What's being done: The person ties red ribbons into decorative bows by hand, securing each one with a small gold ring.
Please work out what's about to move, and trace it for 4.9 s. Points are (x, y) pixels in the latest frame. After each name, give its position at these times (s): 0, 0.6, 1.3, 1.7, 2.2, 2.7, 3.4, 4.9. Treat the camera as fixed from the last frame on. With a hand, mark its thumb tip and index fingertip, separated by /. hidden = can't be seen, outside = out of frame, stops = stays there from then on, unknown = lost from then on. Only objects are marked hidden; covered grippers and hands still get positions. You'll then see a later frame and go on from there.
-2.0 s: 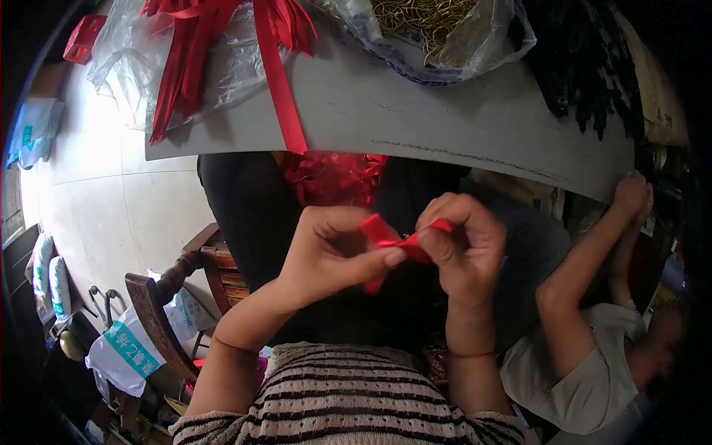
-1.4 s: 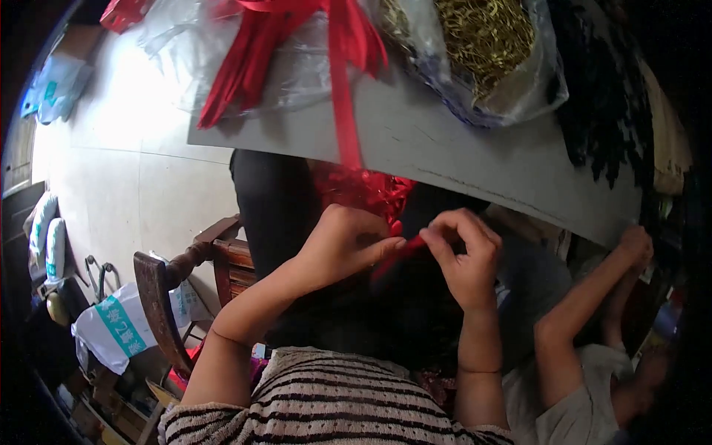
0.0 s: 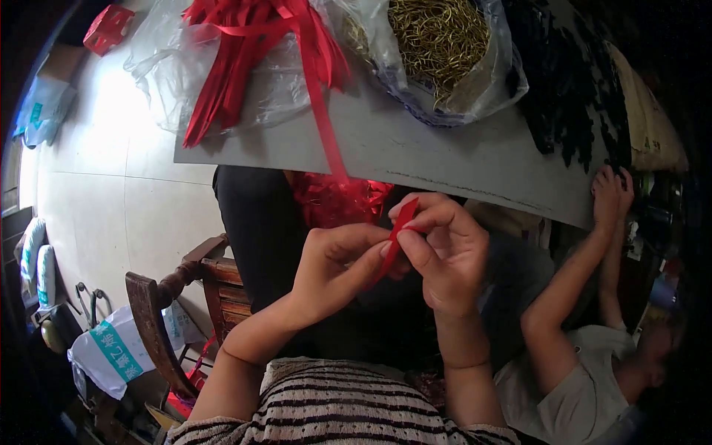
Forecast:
red ribbon strip: (396, 234) (426, 236) (397, 244) (386, 277) (386, 308) (387, 299) (373, 278) (446, 128)
left hand: (387, 246)/(401, 245) (386, 260)/(407, 245) (367, 246)/(367, 213) (383, 280)/(388, 261) (386, 316)/(389, 309) (382, 302)/(391, 286) (368, 275)/(377, 265) (443, 142)/(442, 130)
right hand: (401, 237)/(410, 226) (466, 204)/(473, 198) (395, 269)/(394, 254) (399, 276)/(397, 259) (400, 308)/(397, 300) (406, 278)/(404, 267) (454, 121)/(448, 111) (464, 90)/(461, 86)

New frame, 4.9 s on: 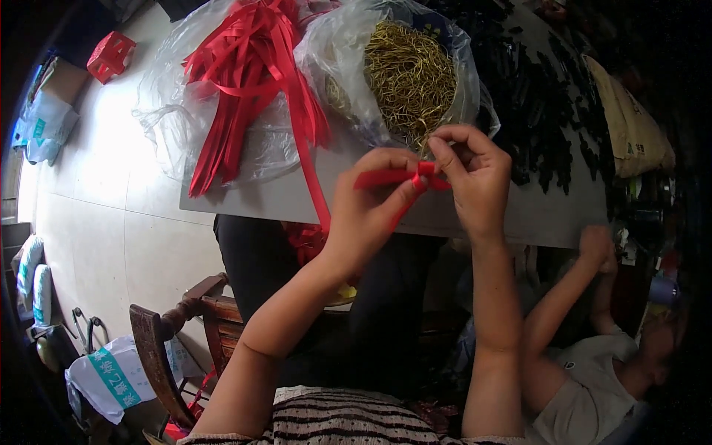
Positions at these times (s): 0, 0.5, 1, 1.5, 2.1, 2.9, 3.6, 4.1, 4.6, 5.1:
red ribbon strip: (421, 176) (392, 207) (363, 249) (396, 304) (390, 303) (399, 287) (397, 298) (400, 286) (405, 273) (401, 288)
small gold ring: (426, 148) (415, 201) (393, 279) (402, 274) (400, 295) (403, 277) (399, 279) (396, 280) (397, 263) (397, 277)
left hand: (419, 188)/(417, 178) (399, 213)/(403, 203) (373, 262)/(372, 251) (392, 301)/(395, 293) (386, 301)/(388, 289) (380, 295)/(382, 282) (383, 302)/(384, 293) (387, 287)/(392, 280) (387, 282)/(388, 278) (391, 288)/(386, 289)
right hand: (436, 139)/(434, 135) (427, 203)/(424, 196) (415, 286)/(414, 280) (410, 254)/(401, 252) (400, 312)/(405, 298) (404, 293)/(415, 287) (402, 301)/(415, 295) (398, 298)/(404, 280) (426, 268)/(422, 257) (409, 285)/(413, 278)

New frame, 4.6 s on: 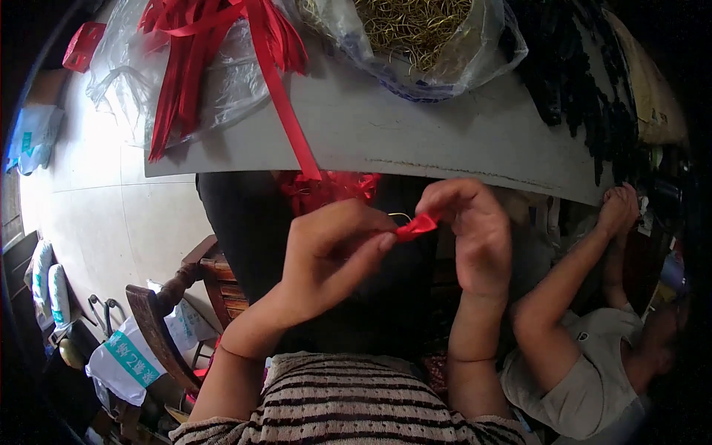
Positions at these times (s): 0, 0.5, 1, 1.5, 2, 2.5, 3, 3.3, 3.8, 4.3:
red ribbon strip: (409, 230) (405, 252) (404, 254) (409, 237) (403, 268) (383, 235) (391, 275) hidden hidden hidden
red ribbon strip: (286, 113) (286, 113) (286, 113) (286, 113) (286, 113) (286, 113) (286, 113) (286, 113) (286, 204) (363, 236)
small gold ring: (399, 217) (399, 236) (403, 244) (407, 220) (409, 261) hidden hidden hidden hidden hidden
left hand: (388, 241)/(388, 236) (392, 252)/(386, 252) (391, 262)/(383, 254) (394, 250)/(386, 238) (389, 272)/(373, 276) (396, 253)/(396, 242) (381, 263)/(347, 284) (361, 225)/(347, 215) (287, 168)/(314, 163) (357, 232)/(376, 231)
right hand: (437, 225)/(433, 209) (416, 248)/(421, 237) (415, 257)/(427, 249) (420, 232)/(420, 231) (420, 268)/(434, 264) (396, 264)/(409, 245) (399, 273)/(411, 267) (367, 210)/(379, 194) (331, 320)/(325, 315) (383, 212)/(393, 200)

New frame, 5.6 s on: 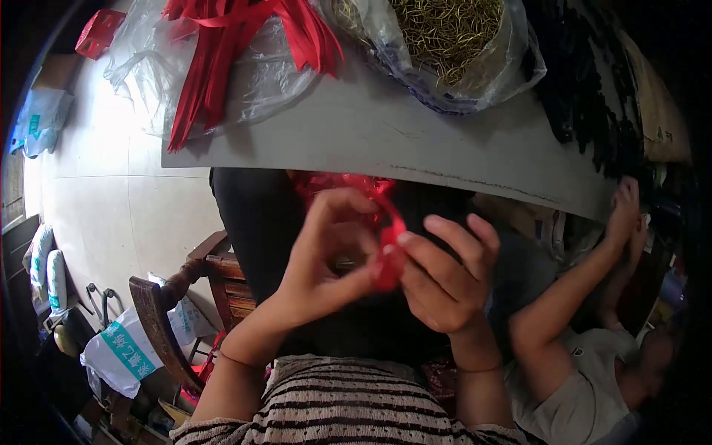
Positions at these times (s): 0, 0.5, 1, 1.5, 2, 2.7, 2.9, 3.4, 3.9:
red ribbon strip: (390, 245) (396, 262) (370, 278) (387, 261) (377, 252) (416, 247) (375, 206) (405, 259) (404, 231)
small gold ring: hidden hidden hidden hidden hidden (430, 201) (429, 215) (426, 246) (408, 217)
left hand: (366, 244)/(360, 206) (385, 273)/(390, 260) (364, 227)/(361, 224) (387, 274)/(393, 253) (374, 251)/(375, 241) (419, 263)/(417, 245) (383, 222)/(386, 204) (402, 259)/(404, 246) (397, 235)/(395, 222)
right hand: (403, 264)/(399, 258) (404, 273)/(406, 262) (398, 298)/(405, 289) (410, 255)/(408, 243) (443, 73)/(447, 70) (447, 202)/(449, 194) (429, 242)/(428, 229) (434, 240)/(432, 238) (414, 248)/(421, 227)

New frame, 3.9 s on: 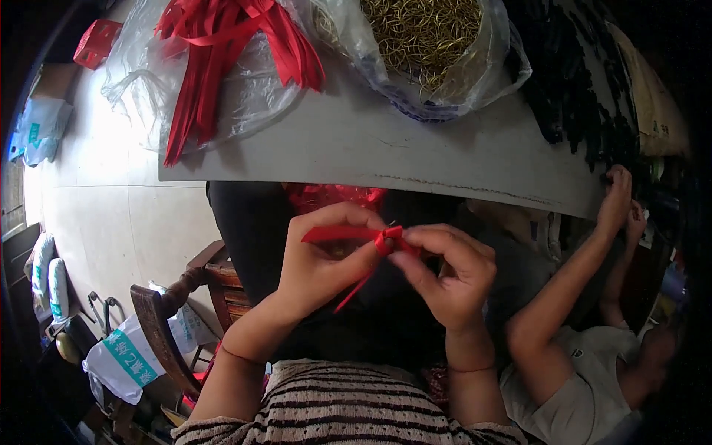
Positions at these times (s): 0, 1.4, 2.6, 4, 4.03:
red ribbon strip: (386, 239) (401, 299) (391, 290) (390, 298) (388, 301)
small gold ring: (393, 225) (408, 291) (392, 277) (391, 282) (388, 289)
left hand: (382, 243)/(380, 230) (384, 301)/(391, 289) (382, 286)/(378, 282) (386, 293)/(368, 300) (385, 295)/(364, 304)
right hand: (399, 255)/(405, 234) (413, 296)/(409, 282) (399, 286)/(408, 280) (396, 285)/(409, 289) (395, 291)/(409, 293)

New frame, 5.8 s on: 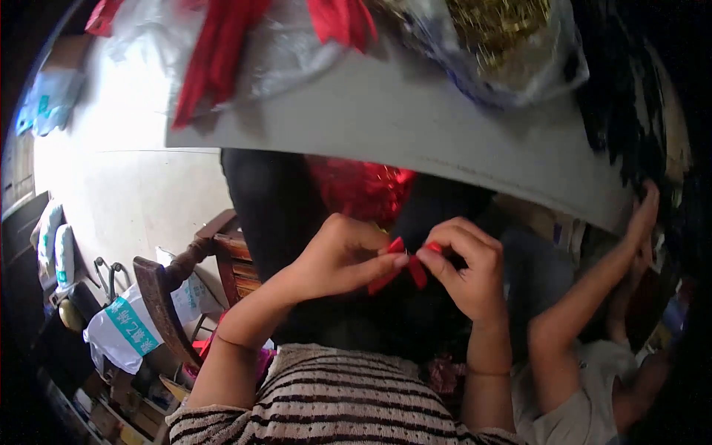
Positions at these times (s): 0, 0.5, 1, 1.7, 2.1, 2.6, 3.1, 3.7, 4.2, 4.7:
red ribbon strip: hidden hidden hidden hidden hidden hidden hidden (320, 80) (339, 182) (397, 242)
bundle of red ribbon strips: (239, 33) (239, 33) outside outside outside outside outside (280, 9) stops
left hand: (401, 263)/(377, 269) (375, 218)/(376, 201) (284, 158)/(273, 132) (291, 58)/outside (360, 42)/outside outside (206, 42)/(224, 15) (281, 205)/(296, 187) (332, 151)/(359, 148) (390, 242)/(409, 233)
right hand: (415, 263)/(428, 255) (337, 47)/outside (347, 38)/(358, 30) (449, 137)/(440, 138) (408, 97)/(407, 76) (345, 80)/(398, 28) (282, 98)/(282, 70) (367, 138)/(359, 126) (361, 316)/(358, 315) (413, 228)/(425, 212)

